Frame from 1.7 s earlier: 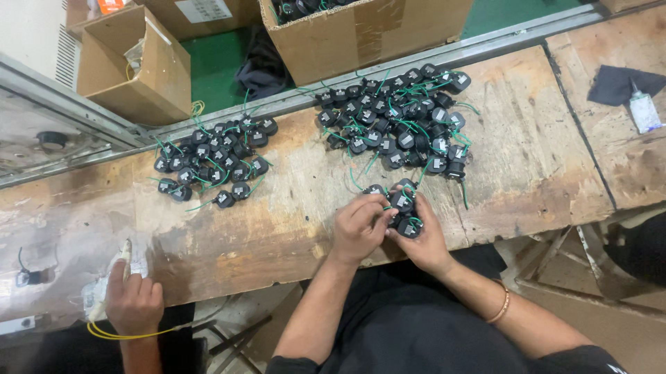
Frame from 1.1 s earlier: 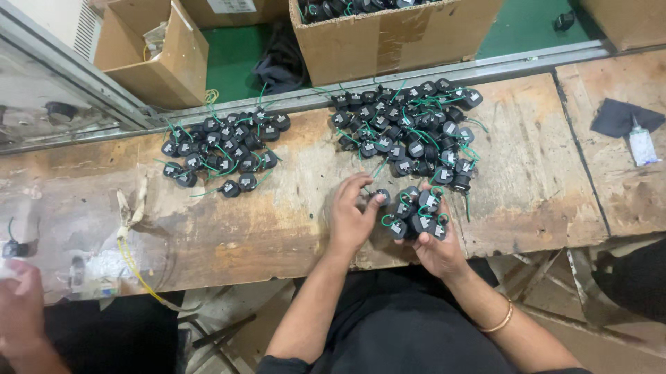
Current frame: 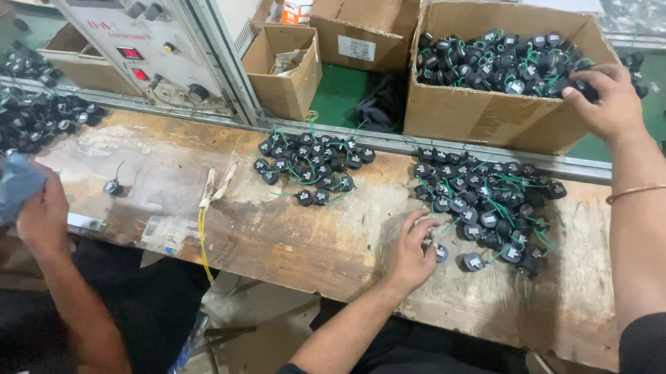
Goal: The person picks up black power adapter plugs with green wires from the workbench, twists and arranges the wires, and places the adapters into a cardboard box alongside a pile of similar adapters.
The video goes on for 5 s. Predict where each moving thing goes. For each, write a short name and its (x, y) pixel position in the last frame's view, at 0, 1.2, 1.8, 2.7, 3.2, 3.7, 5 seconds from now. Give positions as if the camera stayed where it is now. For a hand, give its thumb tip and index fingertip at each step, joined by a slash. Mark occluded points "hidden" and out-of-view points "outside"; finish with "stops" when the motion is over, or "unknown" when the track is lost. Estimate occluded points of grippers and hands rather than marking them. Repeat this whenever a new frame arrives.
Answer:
small pile of black adapters: (312, 166) (312, 166) (312, 166) (321, 167) (353, 185) (412, 220) hidden
black adapter with green wire: (440, 252) (447, 290) (450, 293) (433, 306) (427, 307) (425, 309) (444, 301)
left hand: (434, 246)/(438, 224) (443, 273)/(453, 271) (455, 287)/(444, 274) (309, 143)/(281, 123) (365, 170)/(346, 149) (424, 193)/(416, 177) (350, 263)/(365, 260)
right hand: (566, 83)/(581, 58) (430, 298)/(436, 274) (439, 298)/(446, 273) (417, 314)/(425, 298) (412, 315)/(420, 298) (412, 318)/(419, 299) (429, 307)/(432, 277)

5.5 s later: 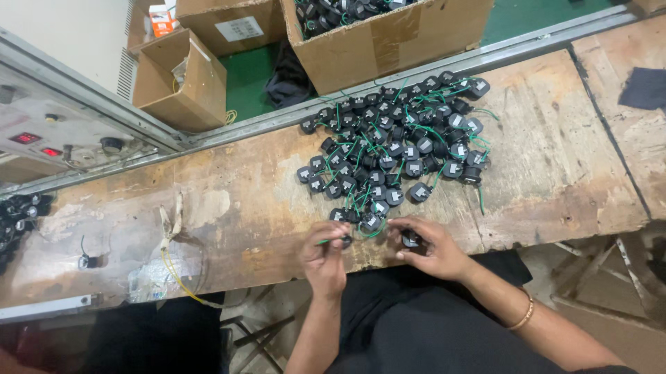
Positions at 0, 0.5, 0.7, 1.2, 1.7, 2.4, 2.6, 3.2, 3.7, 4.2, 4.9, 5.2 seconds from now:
black adapter with green wire: (343, 241) (403, 242) (397, 258) (413, 246) (410, 243) hidden hidden hidden hidden hidden hidden hidden
black adapter with green wire: (370, 221) (370, 221) (370, 221) (371, 223) (377, 250) (406, 258) (408, 260) (410, 257) (402, 258) (408, 260) (410, 270) (408, 270)
left hand: (345, 235)/(343, 231) (400, 254)/(400, 245) (390, 249)/(373, 250) (348, 242)/(356, 231) (364, 235)/(364, 233) (401, 244)/(390, 247) (400, 247)/(392, 247) (398, 262)/(401, 252) (389, 275)/(393, 263) (394, 276)/(388, 273) (391, 282)/(388, 276) (393, 283)/(392, 274)
right hand: (400, 256)/(391, 225) (398, 255)/(394, 232) (393, 262)/(389, 242) (402, 258)/(396, 238) (400, 270)/(394, 231) (404, 267)/(398, 246) (406, 271)/(400, 248) (402, 275)/(403, 246) (395, 277)/(396, 254) (398, 273)/(395, 253) (394, 288)/(389, 258) (396, 290)/(400, 265)

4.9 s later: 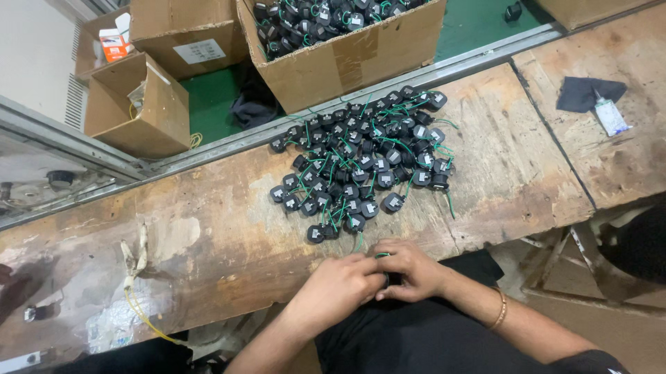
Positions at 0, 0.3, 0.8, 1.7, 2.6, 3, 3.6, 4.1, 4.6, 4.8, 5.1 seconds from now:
left hand: (374, 294)/(371, 289) (377, 295)/(375, 286) (386, 296)/(379, 281) (375, 281)/(381, 270) (384, 281)/(380, 269) (374, 269)/(368, 256) (374, 279)/(377, 271) (383, 287)/(379, 282) (387, 292)/(389, 278) (386, 289)/(390, 278) (384, 287)/(383, 276)
right hand: (378, 300)/(370, 270) (380, 301)/(381, 275) (385, 298)/(380, 276) (386, 295)/(385, 271) (387, 289)/(382, 270) (384, 291)/(382, 265) (382, 290)/(381, 266) (387, 286)/(382, 266) (387, 287)/(384, 270) (387, 287)/(384, 272) (387, 287)/(380, 267)

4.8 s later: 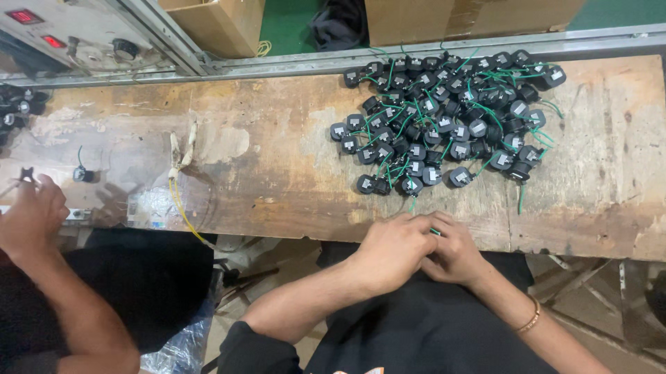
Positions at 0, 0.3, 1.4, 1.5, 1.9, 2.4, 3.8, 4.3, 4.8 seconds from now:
black adapter with green wire: hidden hidden (424, 244) (426, 247) hidden hidden (424, 242) outside hidden
left hand: (416, 260)/(425, 251) (416, 257)/(419, 247) (410, 252)/(411, 249) (413, 258)/(409, 254) (421, 258)/(419, 253) (415, 246)/(415, 232) (367, 226)/(357, 204) (335, 194)/(328, 182) (358, 206)/(357, 175)
right hand: (416, 258)/(419, 243) (416, 258)/(416, 237) (412, 256)/(419, 233) (415, 255)/(419, 233) (421, 255)/(425, 236) (414, 248)/(420, 231) (432, 243)/(414, 235) (543, 11)/(521, 19) unknown

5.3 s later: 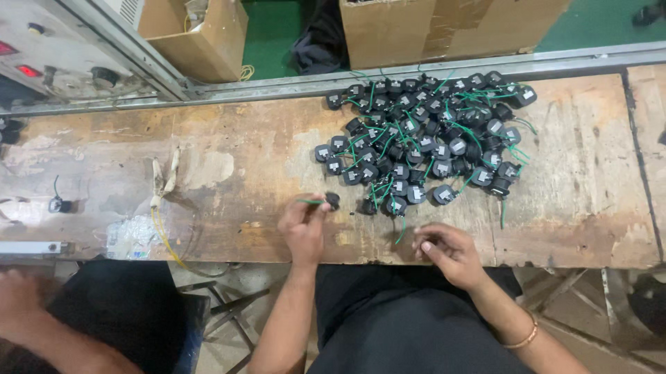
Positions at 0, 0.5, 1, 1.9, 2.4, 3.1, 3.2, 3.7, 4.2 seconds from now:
black adapter with green wire: (332, 201) (409, 245) (417, 245) hidden hidden hidden hidden hidden hidden
black adapter with green wire: (368, 207) (368, 207) (366, 201) (399, 258) (415, 257) hidden hidden hidden hidden
black adapter with green wire: hidden hidden hidden hidden (366, 176) (412, 248) (404, 252) (425, 259) (435, 252)
black adapter with green wire: hidden (365, 175) (365, 175) (365, 175) (365, 175) (365, 175) (365, 175) (365, 175) (429, 242)
left hand: (348, 206)/(344, 198) (401, 250)/(398, 240) (371, 211)/(364, 192) (397, 242)/(380, 238) (355, 201)/(363, 190) (406, 257)/(406, 248) (403, 256)/(395, 249) (331, 216)/(337, 203) (381, 219)/(376, 208)
right hand: (417, 247)/(409, 229) (403, 262)/(402, 236) (404, 251)/(405, 230) (396, 261)/(397, 238) (401, 257)/(394, 240) (403, 268)/(404, 240) (399, 273)/(400, 244) (399, 267)/(411, 254) (408, 262)/(407, 222)

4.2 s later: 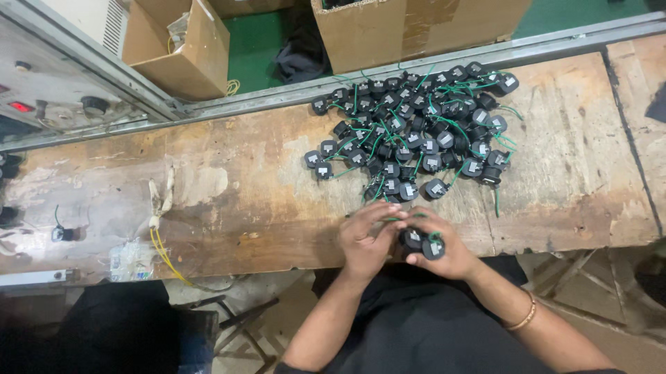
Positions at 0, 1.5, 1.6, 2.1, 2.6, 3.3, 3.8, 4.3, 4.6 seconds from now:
black adapter with green wire: (434, 247) (457, 221) (457, 221) (449, 228) (466, 213) (455, 225) (462, 226) (454, 218) (455, 219)
black adapter with green wire: (412, 238) (459, 214) (460, 214) (451, 214) hidden hidden hidden hidden hidden
black adapter with green wire: (324, 170) (320, 174) (324, 186) (416, 226) (442, 211) hidden hidden hidden hidden
black adapter with green wire: hidden hidden hidden hidden (374, 168) (416, 230) (422, 229) (409, 221) (403, 219)
black adapter with green wire: (389, 207) (389, 207) (389, 207) (389, 207) (389, 207) (385, 212) (382, 217) (349, 214) (331, 213)
left hand: (377, 219)/(371, 209) (333, 190)/(334, 182) (326, 189)/(325, 182) (405, 228)/(400, 222) (371, 208)/(387, 196) (393, 213)/(398, 208) (387, 219)/(379, 209) (372, 231)/(373, 216) (342, 216)/(325, 197)
right hand: (408, 259)/(404, 219) (439, 227)/(428, 199) (439, 225)/(427, 198) (416, 234)/(420, 203) (452, 213)/(438, 187) (428, 234)/(428, 199) (435, 233)/(438, 197) (440, 218)/(429, 179) (450, 222)/(426, 182)

